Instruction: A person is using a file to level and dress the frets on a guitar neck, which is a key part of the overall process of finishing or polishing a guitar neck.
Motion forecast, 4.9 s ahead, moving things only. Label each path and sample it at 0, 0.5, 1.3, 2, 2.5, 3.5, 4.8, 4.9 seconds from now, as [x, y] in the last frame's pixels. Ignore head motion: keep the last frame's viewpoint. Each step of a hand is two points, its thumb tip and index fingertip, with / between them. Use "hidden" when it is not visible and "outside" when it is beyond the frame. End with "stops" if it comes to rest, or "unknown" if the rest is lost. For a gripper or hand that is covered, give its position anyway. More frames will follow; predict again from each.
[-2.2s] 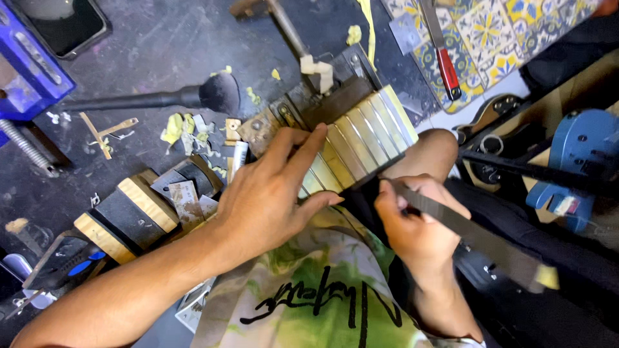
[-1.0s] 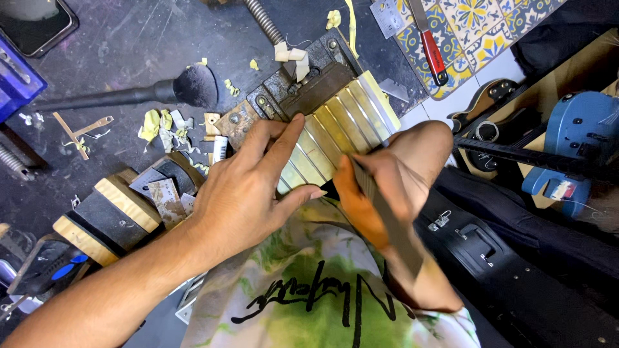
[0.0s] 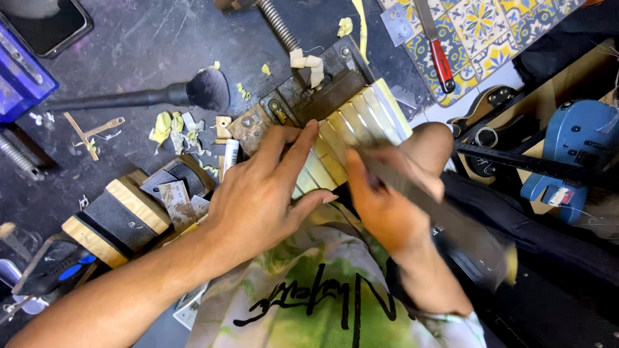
long bent flat metal file: [437, 213] [385, 206] [479, 246] [327, 263] [257, 195] [437, 239] [434, 180] [435, 195]
right hand: [348, 152]/[357, 159] [348, 132]/[353, 163] [390, 178]/[395, 175] [378, 179]/[367, 172] [343, 133]/[336, 135] [367, 170]/[370, 172] [357, 151]/[364, 153] [361, 164]/[367, 167]

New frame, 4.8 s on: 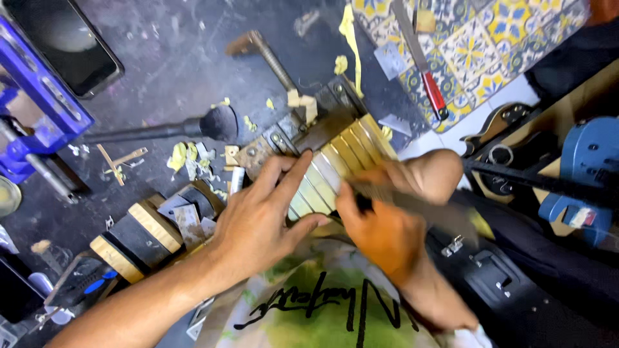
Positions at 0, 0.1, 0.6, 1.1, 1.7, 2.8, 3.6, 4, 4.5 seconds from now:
long bent flat metal file: [418, 206] [420, 220] [425, 237] [424, 239] [401, 250] [314, 255] [412, 215] [516, 295] [510, 285]
left hand: [326, 220]/[308, 151] [325, 218]/[309, 151] [328, 216]/[313, 149] [329, 214]/[313, 149] [327, 217]/[311, 149] [325, 219]/[312, 153] [331, 216]/[315, 148] [339, 208]/[322, 144] [340, 217]/[363, 189]
right hand: [346, 179]/[353, 180] [351, 189]/[357, 192] [360, 193]/[368, 199] [361, 194]/[366, 198] [357, 190]/[359, 192] [364, 190]/[349, 185] [358, 190]/[364, 191] [412, 224]/[414, 224] [411, 226]/[413, 226]

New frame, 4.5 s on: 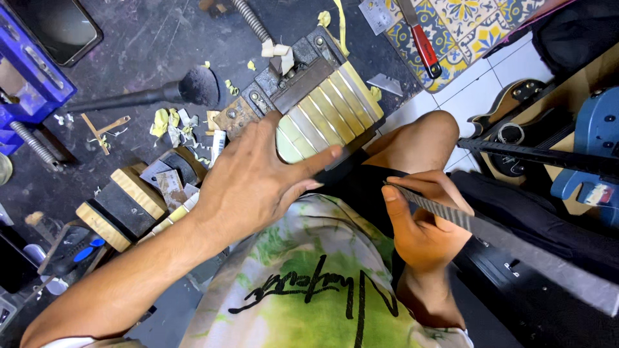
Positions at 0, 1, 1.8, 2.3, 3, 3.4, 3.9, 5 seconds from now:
long bent flat metal file: [495, 239] [439, 184] [389, 163] [428, 159] [466, 173] [486, 169] [419, 127] [383, 132]
left hand: [318, 179]/[339, 146] [303, 189]/[300, 123] [303, 188]/[284, 117] [305, 181]/[283, 110] [303, 169]/[285, 106] [296, 158]/[287, 112] [281, 170]/[277, 117] [282, 178]/[264, 104]
right hand: [391, 184]/[394, 184] [341, 152]/[346, 151] [320, 131]/[326, 132] [323, 138]/[329, 137] [354, 177]/[358, 176] [381, 198]/[376, 190] [318, 137]/[332, 136] [302, 115]/[322, 132]

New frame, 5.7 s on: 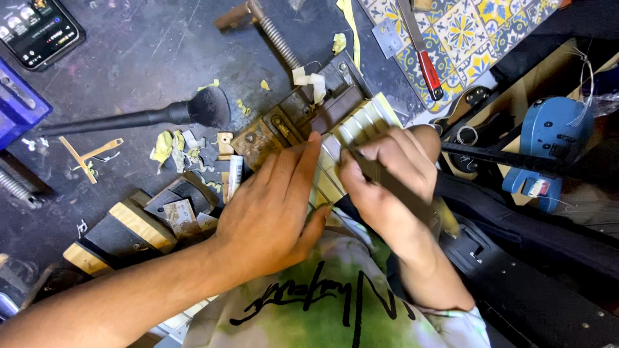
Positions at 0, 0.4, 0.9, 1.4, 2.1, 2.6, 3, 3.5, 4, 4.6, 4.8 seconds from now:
long bent flat metal file: [399, 191] [339, 173] [436, 222] [417, 190] [416, 192] [343, 134] [524, 150] [513, 146] [502, 129] [515, 175] [515, 176]
left hand: [327, 209]/[314, 136] [327, 206]/[315, 134] [331, 200]/[324, 139] [328, 198]/[311, 127] [330, 197]/[312, 127] [331, 197]/[311, 127] [333, 187]/[312, 124] [335, 180]/[313, 130] [325, 173]/[314, 134] [313, 171]/[317, 136] [335, 176]/[325, 137]
right hand: [354, 141]/[362, 165] [367, 150]/[358, 156] [362, 151]/[365, 160] [348, 147]/[356, 153] [349, 145]/[354, 153] [328, 123]/[337, 126] [423, 147]/[432, 153] [414, 146]/[418, 151] [408, 143]/[414, 150] [416, 164]/[412, 160] [411, 169]/[409, 169]

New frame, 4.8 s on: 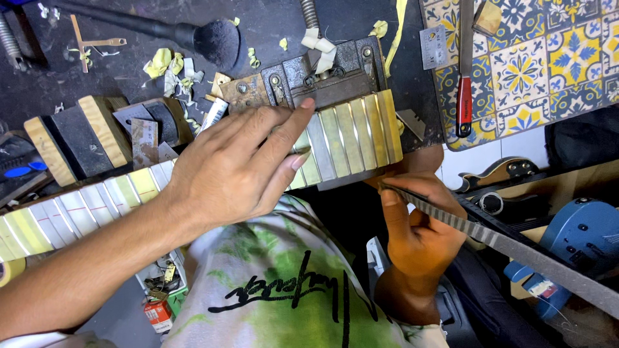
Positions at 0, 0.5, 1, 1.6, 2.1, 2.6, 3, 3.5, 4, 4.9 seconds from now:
long bent flat metal file: [501, 242] [436, 263] [420, 263] [416, 264] [388, 154] [403, 221] [372, 180] [382, 219] [397, 279] outside
left hand: [300, 153]/[305, 105] [301, 164]/[297, 116] [305, 162]/[296, 108] [305, 171]/[294, 110] [297, 170]/[290, 110] [297, 168]/[290, 109] [297, 170]/[291, 109] [300, 171]/[292, 110] [299, 171]/[294, 113] [321, 274]/[338, 261]
right hand: [390, 186]/[389, 186] [352, 188]/[356, 189] [350, 177]/[355, 180] [351, 167]/[358, 190] [343, 103]/[344, 122] [342, 128]/[347, 154] [337, 101]/[345, 140] [341, 129]/[351, 153] [348, 172]/[364, 195] [337, 267]/[347, 273]

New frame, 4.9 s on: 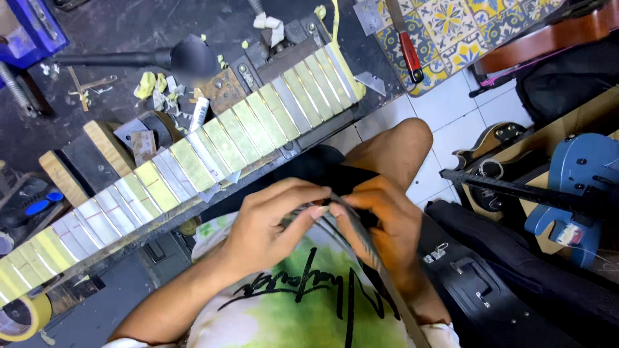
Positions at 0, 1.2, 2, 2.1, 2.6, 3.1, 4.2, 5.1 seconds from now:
long bent flat metal file: [379, 271] [395, 210] [393, 181] [388, 180] [369, 201] [401, 174] [372, 198] [362, 188]
left hand: [320, 211]/[333, 196] [304, 166]/[313, 148] [295, 156]/[307, 145] [299, 158]/[305, 139] [297, 156]/[294, 143] [299, 168]/[296, 168] [269, 194]/[275, 193] [254, 143]/[238, 113]
right hand: [333, 200]/[343, 203] [328, 149]/[337, 153] [324, 172]/[327, 162] [329, 174]/[323, 159] [319, 186]/[311, 164] [319, 183]/[334, 182] [285, 203]/[287, 197] [304, 128]/[308, 131]

